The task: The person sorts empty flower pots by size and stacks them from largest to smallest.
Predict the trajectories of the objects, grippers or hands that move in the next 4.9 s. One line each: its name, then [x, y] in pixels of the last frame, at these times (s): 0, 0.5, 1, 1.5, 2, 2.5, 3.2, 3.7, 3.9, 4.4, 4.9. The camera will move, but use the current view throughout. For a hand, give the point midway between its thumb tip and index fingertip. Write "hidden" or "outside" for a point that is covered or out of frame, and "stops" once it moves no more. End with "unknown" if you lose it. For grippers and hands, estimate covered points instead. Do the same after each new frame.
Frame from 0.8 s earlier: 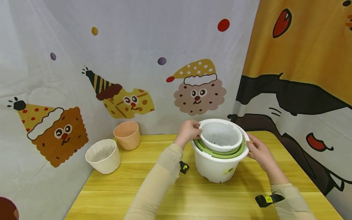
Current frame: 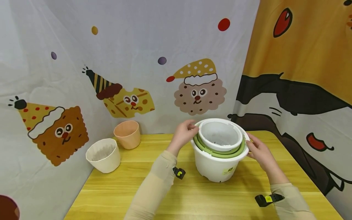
left hand: [198, 125] [193, 127] [185, 132] [182, 140] [178, 147] [168, 149] [151, 151] [134, 151] [128, 151] [116, 151] [109, 152]

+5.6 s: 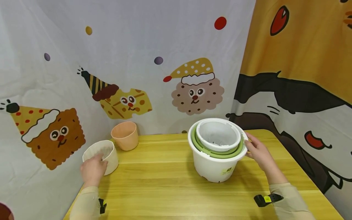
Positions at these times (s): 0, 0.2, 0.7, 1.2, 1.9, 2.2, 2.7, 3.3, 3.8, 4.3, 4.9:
cream ribbed flower pot: [101, 155] [101, 155] [101, 155] [102, 157] [112, 159] [117, 158] [127, 153] [137, 151] [144, 147] [150, 141] [159, 133]
left hand: [104, 159] [105, 160] [105, 162] [105, 163] [110, 164] [115, 164] [125, 159] [133, 157] [141, 153] [146, 148] [155, 142]

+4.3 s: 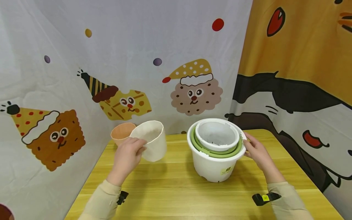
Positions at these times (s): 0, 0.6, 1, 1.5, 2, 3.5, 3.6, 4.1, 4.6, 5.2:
cream ribbed flower pot: [150, 141] [158, 133] [163, 126] [169, 120] [178, 112] [207, 109] [209, 111] [214, 117] [217, 124] [217, 129]
left hand: [146, 148] [154, 142] [158, 136] [164, 129] [171, 121] [202, 117] [203, 119] [206, 124] [210, 130] [213, 134]

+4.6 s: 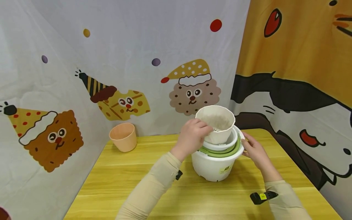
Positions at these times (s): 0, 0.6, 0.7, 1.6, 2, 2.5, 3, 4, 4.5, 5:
cream ribbed flower pot: [215, 124] [216, 128] [216, 129] [215, 131] stops
left hand: [208, 130] [211, 134] [212, 135] [211, 138] [211, 139] [210, 141] [210, 141] [209, 136] [204, 135] [193, 135]

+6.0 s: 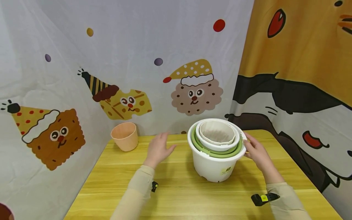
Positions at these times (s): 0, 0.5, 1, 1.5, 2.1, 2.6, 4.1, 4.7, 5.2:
peach flower pot: [125, 136] [125, 136] [125, 136] [125, 136] [125, 136] [125, 136] [125, 136] [128, 138] [134, 138]
left hand: [173, 139] [159, 140] [148, 139] [137, 135] [131, 133] [131, 136] [132, 141] [133, 143] [136, 143]

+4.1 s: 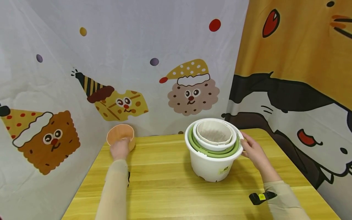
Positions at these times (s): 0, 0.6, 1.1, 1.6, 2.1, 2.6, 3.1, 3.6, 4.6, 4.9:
peach flower pot: [121, 137] [124, 139] [130, 139] [135, 138] [142, 135] [150, 131] [156, 127] [161, 122] [173, 112] [177, 109]
left hand: [128, 143] [129, 145] [132, 144] [136, 144] [143, 142] [149, 138] [154, 134] [157, 129] [168, 121] [171, 119]

